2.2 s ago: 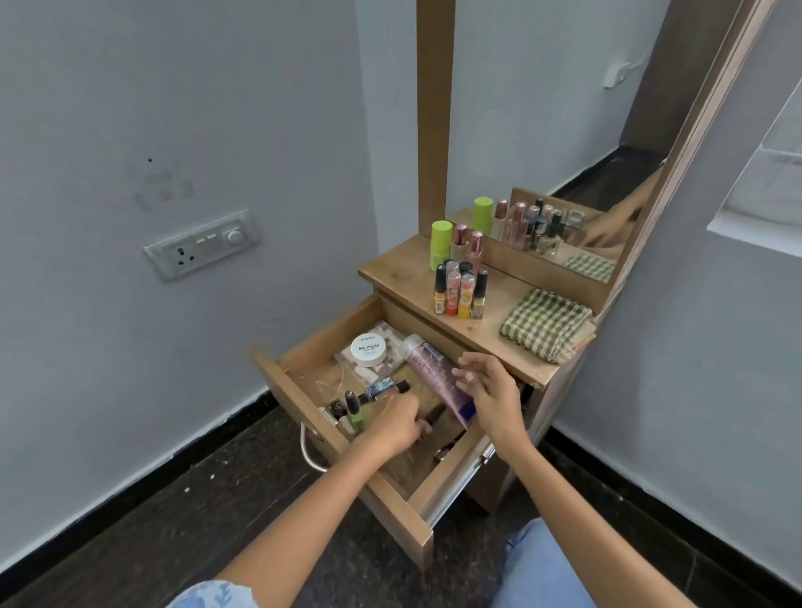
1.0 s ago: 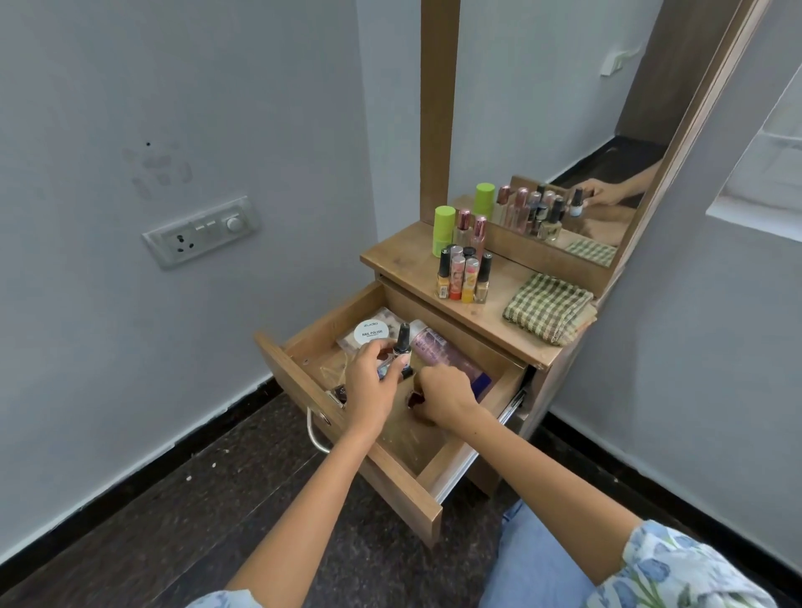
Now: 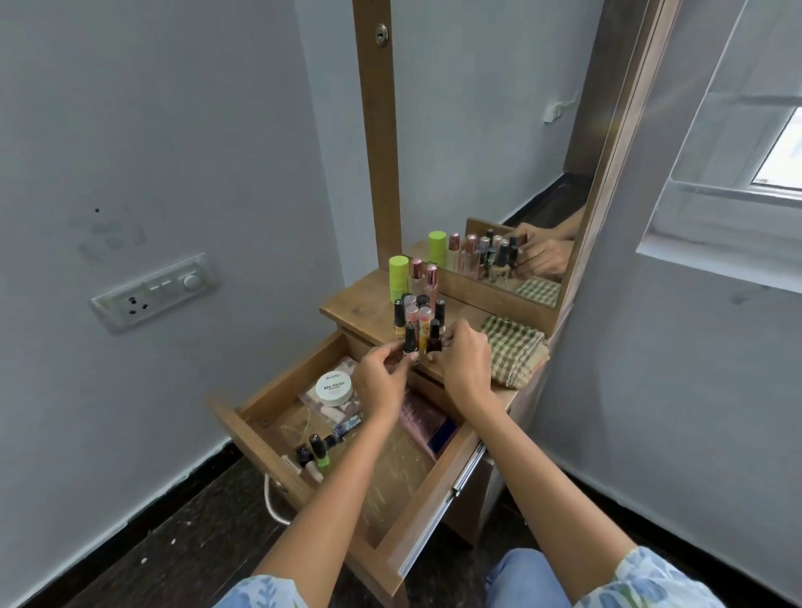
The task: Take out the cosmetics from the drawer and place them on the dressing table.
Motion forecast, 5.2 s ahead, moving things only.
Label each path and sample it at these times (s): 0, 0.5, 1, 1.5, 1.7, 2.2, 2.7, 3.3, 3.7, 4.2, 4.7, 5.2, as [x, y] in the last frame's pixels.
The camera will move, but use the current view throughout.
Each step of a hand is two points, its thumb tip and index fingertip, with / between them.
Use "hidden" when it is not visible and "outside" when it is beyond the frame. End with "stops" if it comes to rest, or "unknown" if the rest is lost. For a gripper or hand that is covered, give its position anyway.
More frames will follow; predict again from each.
black-capped nail polish with white label: [410, 346] [427, 342] stops
blue nail polish with silver cap: [347, 424] [347, 424] [356, 428] [363, 431] [372, 435] [380, 437] [387, 401] [352, 413] [347, 416] [346, 418] [366, 383] [397, 342]
peach nail polish with black cap: [362, 438] [362, 438] [362, 438] [362, 438] [362, 438] [362, 438] [362, 438] [366, 453] [401, 411] [445, 359] [445, 346] [444, 346]
left hand: [419, 352]/[401, 342] [434, 353]/[417, 341] [354, 433]/[353, 417] [336, 422]/[345, 413] [352, 431]/[358, 422] [378, 448]/[383, 416] [392, 420]/[382, 401] [358, 426]/[352, 409] [356, 426]/[342, 409] [355, 426]/[341, 410] [380, 397]/[365, 383] [409, 355]/[396, 340]
right hand: [440, 354]/[450, 343] [448, 381]/[443, 364] [398, 439]/[378, 407] [395, 435]/[382, 424] [395, 430]/[386, 417] [396, 438]/[384, 415] [396, 421]/[390, 408] [381, 448]/[383, 433] [372, 440]/[370, 434] [439, 373]/[445, 350] [443, 355]/[453, 337] [426, 423]/[424, 392]

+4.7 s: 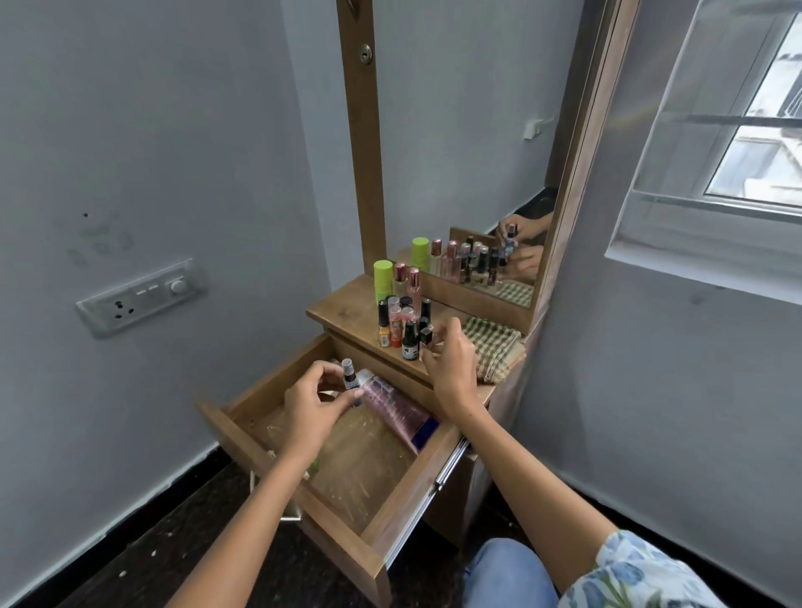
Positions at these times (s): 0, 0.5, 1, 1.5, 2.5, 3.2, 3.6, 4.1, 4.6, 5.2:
blue nail polish with silver cap: [351, 379] [381, 340] [392, 334] stops
green nail polish with black cap: hidden hidden hidden hidden [317, 434] [296, 380] [299, 383] [308, 382] [345, 356] [388, 328]
dark nail polish with white cap: [287, 446] [287, 446] [287, 446] [287, 446] [287, 446] [287, 446] [290, 448] [334, 454] [427, 345] [441, 330]
left hand: [364, 392]/[349, 378] [392, 352]/[380, 337] [399, 344]/[390, 330] [400, 344]/[392, 334] [296, 385]/[303, 384] [308, 395]/[296, 378] [306, 399]/[301, 376] [312, 397]/[306, 371] [355, 367]/[342, 344] [395, 339]/[382, 324]
right hand: [425, 353]/[434, 335] [409, 418]/[407, 388] [408, 422]/[403, 399] [407, 424]/[400, 404] [321, 435]/[311, 419] [323, 432]/[312, 421] [318, 446]/[304, 448] [355, 457]/[350, 434] [421, 362]/[430, 349] [446, 345]/[442, 331]

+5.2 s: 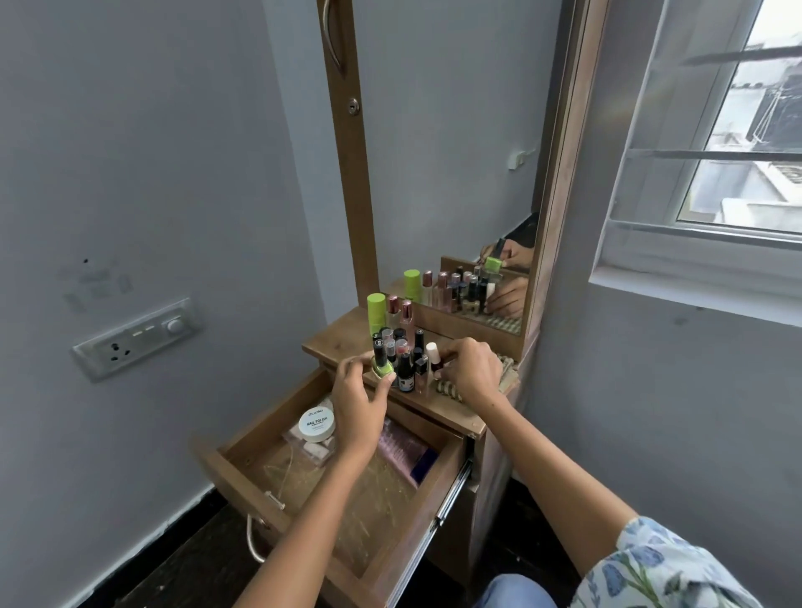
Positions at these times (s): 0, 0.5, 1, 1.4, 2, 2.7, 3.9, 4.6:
green nail polish with black cap: [382, 362] [384, 365] [371, 372] [348, 349] [368, 346] stops
pink Vaseline tube: [405, 450] [405, 450] [405, 450] [405, 450] [405, 450] [398, 457] [366, 376] [478, 324]
left hand: [390, 372]/[377, 357] [392, 376]/[377, 362] [377, 383]/[362, 369] [355, 364]/[345, 350] [358, 365]/[351, 339] [373, 454]/[377, 444] [376, 396]/[359, 383] [433, 382]/[430, 346]
right hand: [441, 375]/[436, 361] [427, 373]/[433, 360] [440, 373]/[447, 370] [420, 413]/[417, 403] [419, 430]/[410, 422] [427, 460]/[416, 447] [377, 426]/[394, 404] [459, 362]/[478, 344]

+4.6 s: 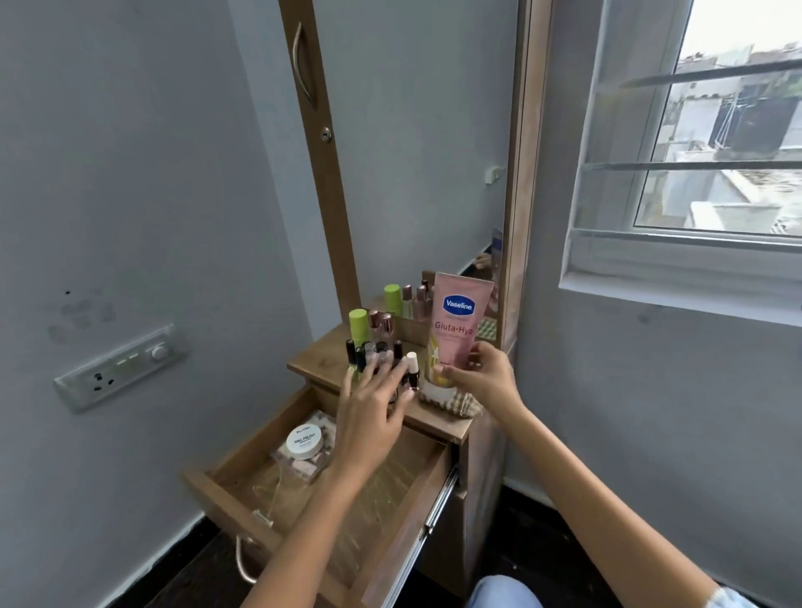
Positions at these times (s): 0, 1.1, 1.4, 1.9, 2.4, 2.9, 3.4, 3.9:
pink Vaseline tube: [454, 332] [419, 314] stops
round white jar: [305, 440] [305, 440] [305, 440] [308, 436] [297, 426] [272, 431] [238, 397] [241, 366]
flat clear plastic box: [308, 451] [308, 451] [308, 451] [308, 451] [308, 451] [302, 436] [277, 422] [292, 366]
left hand: [412, 390]/[408, 356] [440, 423]/[439, 397] [395, 446]/[383, 440] [313, 454]/[308, 431] [308, 437]/[286, 418] [289, 445]/[266, 425] [253, 404]/[227, 390] [256, 378]/[233, 363]
right hand: [437, 370]/[455, 352] [436, 354]/[444, 342] [414, 405]/[407, 396] [346, 464]/[337, 456] [344, 467]/[336, 459] [291, 480]/[324, 432] [265, 452]/[304, 415] [278, 388]/[316, 358]

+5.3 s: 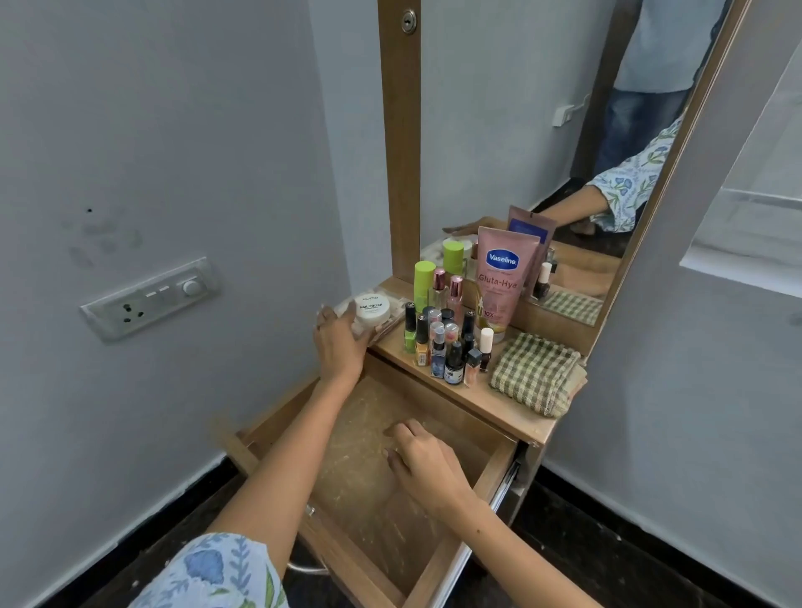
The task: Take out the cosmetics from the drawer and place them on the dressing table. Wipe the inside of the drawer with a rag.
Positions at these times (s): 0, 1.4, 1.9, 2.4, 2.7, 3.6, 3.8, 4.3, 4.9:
green checkered rag: [538, 372] [535, 364] [538, 396] [402, 450] [319, 459] [355, 403] [322, 450] [350, 407] [321, 470]
left hand: [372, 327]/[350, 304] [499, 454]/[487, 396] [496, 464]/[479, 400] [297, 478]/[281, 424] [290, 493]/[265, 435] stops
right hand: [386, 444]/[385, 427] [509, 391]/[521, 357] [540, 424]/[529, 409] [415, 427]/[407, 408] [361, 473]/[326, 468] [361, 413]/[354, 387] [330, 465]/[310, 440] [347, 419]/[344, 392] [350, 496]/[303, 486]

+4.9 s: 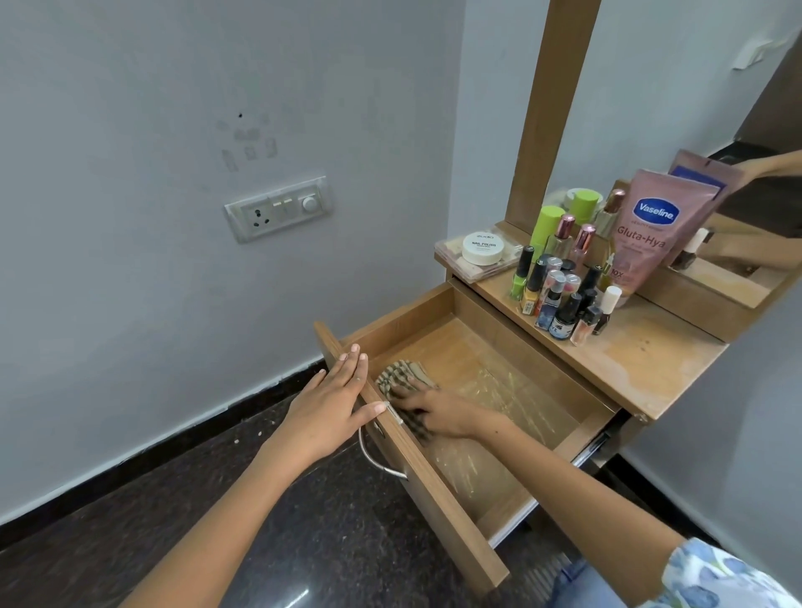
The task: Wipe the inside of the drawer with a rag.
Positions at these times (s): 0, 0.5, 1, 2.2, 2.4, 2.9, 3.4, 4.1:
green checkered rag: [405, 390] [408, 393] [396, 360] [489, 368] [491, 380] [451, 332] [472, 354] [478, 366]
left hand: [385, 401]/[367, 347] [389, 403]/[373, 352] [388, 401]/[378, 353] [404, 409]/[383, 357] [400, 411]/[380, 358] stops
right hand: [429, 418]/[387, 398] [410, 421]/[391, 398] [397, 378]/[393, 349] [475, 393]/[485, 359] [473, 399]/[485, 362] [434, 347]/[444, 323] [460, 376]/[467, 346] [447, 387]/[454, 350]

